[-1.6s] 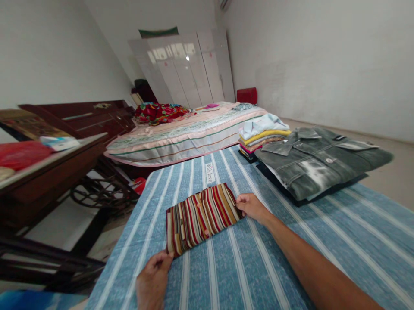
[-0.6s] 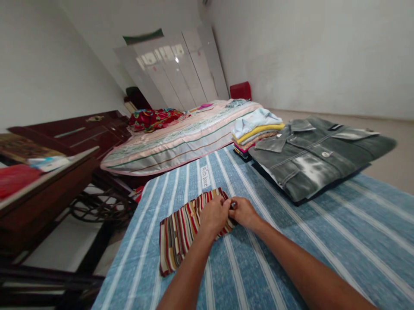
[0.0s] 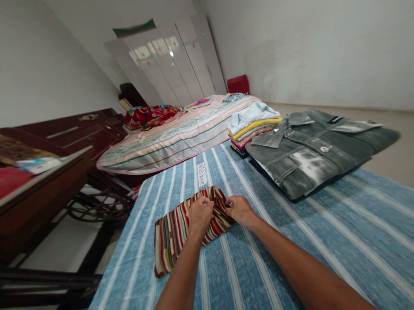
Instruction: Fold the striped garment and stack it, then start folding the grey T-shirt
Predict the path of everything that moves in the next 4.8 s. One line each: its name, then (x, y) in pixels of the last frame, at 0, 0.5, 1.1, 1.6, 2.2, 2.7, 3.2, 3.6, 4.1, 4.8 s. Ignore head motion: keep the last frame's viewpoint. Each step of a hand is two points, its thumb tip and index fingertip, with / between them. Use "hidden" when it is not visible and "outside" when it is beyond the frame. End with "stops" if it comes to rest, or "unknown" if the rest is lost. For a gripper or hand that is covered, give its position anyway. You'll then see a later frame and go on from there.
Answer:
red and tan striped shirt: (188, 224) (196, 222) (198, 233) (197, 232) (195, 233) (196, 231) (193, 235) (191, 232) (165, 246) outside
left hand: (211, 204)/(211, 207) (187, 229)/(186, 231) (166, 282)/(166, 288) (160, 284)/(157, 292) (161, 280)/(158, 286) (164, 273)/(159, 272) (163, 271)/(159, 272) (154, 267)/(153, 268) (133, 306)/(148, 291) outside/(156, 304)
right hand: (224, 211)/(224, 208) (231, 218)/(228, 216) (232, 221)/(235, 222) (234, 217)/(237, 217) (227, 221)/(236, 221) (229, 221)/(234, 217) (213, 245)/(202, 236) (194, 252)/(184, 240) (167, 233)/(164, 227) outside/(216, 306)

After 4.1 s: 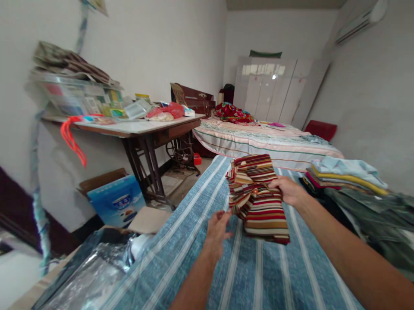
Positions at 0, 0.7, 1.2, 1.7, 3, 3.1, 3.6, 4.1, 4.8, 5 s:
red and tan striped shirt: (257, 196) (263, 252) (256, 258) (258, 259) (258, 266) (257, 266) (258, 265) (258, 264) (259, 267) (259, 268)
left hand: (230, 210)/(228, 211) (241, 232)/(240, 220) (229, 227)/(224, 220) (227, 227)/(222, 219) (248, 222)/(238, 225) (246, 224)/(239, 229) (245, 226)/(239, 228) (242, 228)/(237, 224) (239, 229)/(236, 223) (239, 230)/(238, 226)
right hand: (268, 190)/(260, 186) (287, 269)/(282, 254) (318, 276)/(310, 284) (300, 268)/(296, 268) (278, 245)/(273, 247) (267, 244)/(266, 245) (262, 245)/(261, 240) (261, 242)/(259, 241) (264, 239)/(263, 241) (264, 240)/(263, 241)

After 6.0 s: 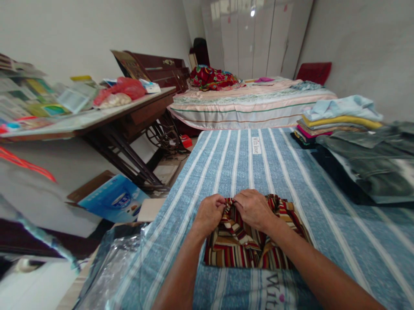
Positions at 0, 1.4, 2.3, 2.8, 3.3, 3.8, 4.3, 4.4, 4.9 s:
red and tan striped shirt: (252, 234) (252, 232) (251, 231) (251, 232) (249, 231) (250, 229) (251, 226) (252, 224) (252, 230)
left hand: (223, 206)/(228, 206) (219, 203)/(220, 203) (226, 206)/(230, 198) (225, 204)/(229, 204) (234, 205)/(238, 207) (235, 203)/(238, 209) (235, 220)/(243, 219) (236, 224)/(243, 223) (234, 198)/(237, 201)
right hand: (238, 202)/(237, 206) (233, 201)/(233, 206) (242, 205)/(237, 198) (258, 204)/(260, 206) (259, 204)/(261, 207) (264, 205)/(265, 209) (269, 219)/(264, 220) (270, 220)/(265, 221) (262, 202)/(264, 203)

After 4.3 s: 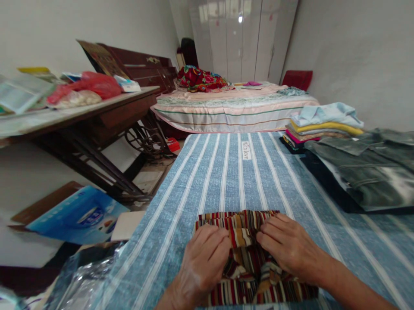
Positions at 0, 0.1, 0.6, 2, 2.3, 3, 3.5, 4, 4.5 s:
left hand: (225, 250)/(234, 247) (226, 255)/(235, 252) (224, 215)/(227, 218) (224, 205)/(220, 198) (227, 205)/(221, 204) (266, 219)/(271, 206) (266, 216)/(269, 215) (267, 214)/(269, 214) (266, 213)/(270, 216)
right hand: (264, 243)/(259, 243) (266, 245)/(259, 246) (255, 218)/(257, 218) (264, 211)/(260, 211) (269, 204)/(263, 208) (282, 226)/(266, 205) (277, 220)/(265, 196) (275, 216)/(265, 202) (273, 217)/(266, 201)

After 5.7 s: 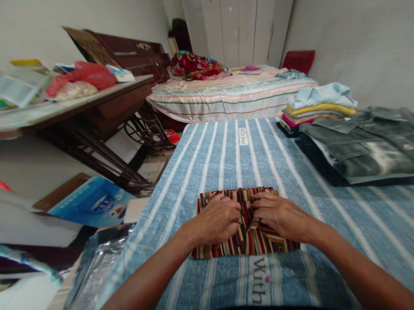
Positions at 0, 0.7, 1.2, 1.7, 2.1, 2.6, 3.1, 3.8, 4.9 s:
left hand: (237, 225)/(235, 230) (240, 218)/(239, 222) (244, 234)/(242, 216) (240, 231)/(243, 215) (237, 226)/(243, 216) (237, 230)/(241, 221) (245, 244)/(245, 249) (237, 238)/(243, 244) (238, 236)/(244, 231)
right hand: (261, 221)/(259, 227) (251, 214)/(252, 219) (251, 214)/(251, 218) (251, 215)/(248, 216) (248, 221)/(242, 218) (247, 217)/(243, 220) (247, 217)/(245, 222) (247, 218)/(245, 222) (243, 218)/(242, 221)

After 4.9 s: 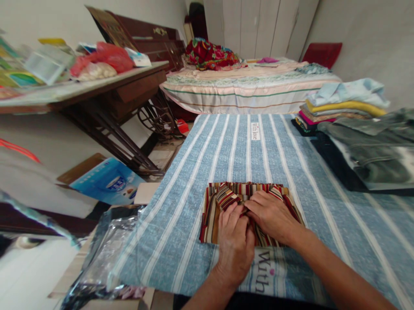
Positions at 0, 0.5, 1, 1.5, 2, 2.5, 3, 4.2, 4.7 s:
left hand: (244, 226)/(250, 222) (245, 231)/(249, 215) (242, 229)/(246, 219) (234, 228)/(229, 208) (230, 221)/(224, 202) (205, 198)/(210, 196) (208, 200)/(212, 202) (210, 200)/(213, 198) (205, 196)/(209, 195)
right hand: (250, 209)/(249, 213) (250, 214)/(246, 214) (257, 219)/(250, 214) (285, 217)/(279, 208) (276, 220)/(273, 208) (280, 226)/(278, 212) (267, 229)/(262, 218) (247, 228)/(244, 215) (248, 228)/(244, 215)

